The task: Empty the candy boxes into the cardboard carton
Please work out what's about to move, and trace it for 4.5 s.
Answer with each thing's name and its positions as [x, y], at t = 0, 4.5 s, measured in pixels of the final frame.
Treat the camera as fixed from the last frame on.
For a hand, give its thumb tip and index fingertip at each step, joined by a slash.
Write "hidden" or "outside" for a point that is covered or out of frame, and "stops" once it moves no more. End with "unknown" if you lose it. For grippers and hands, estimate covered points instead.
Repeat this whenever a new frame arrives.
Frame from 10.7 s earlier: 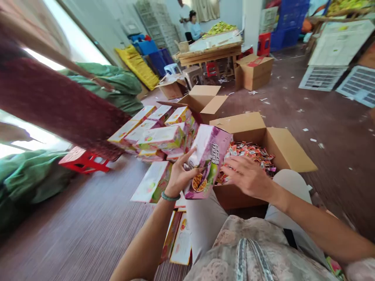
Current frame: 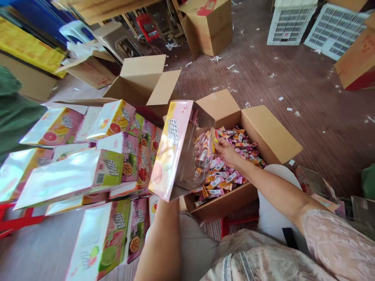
right hand: [209, 141]/[218, 145] [177, 223]/[205, 212]

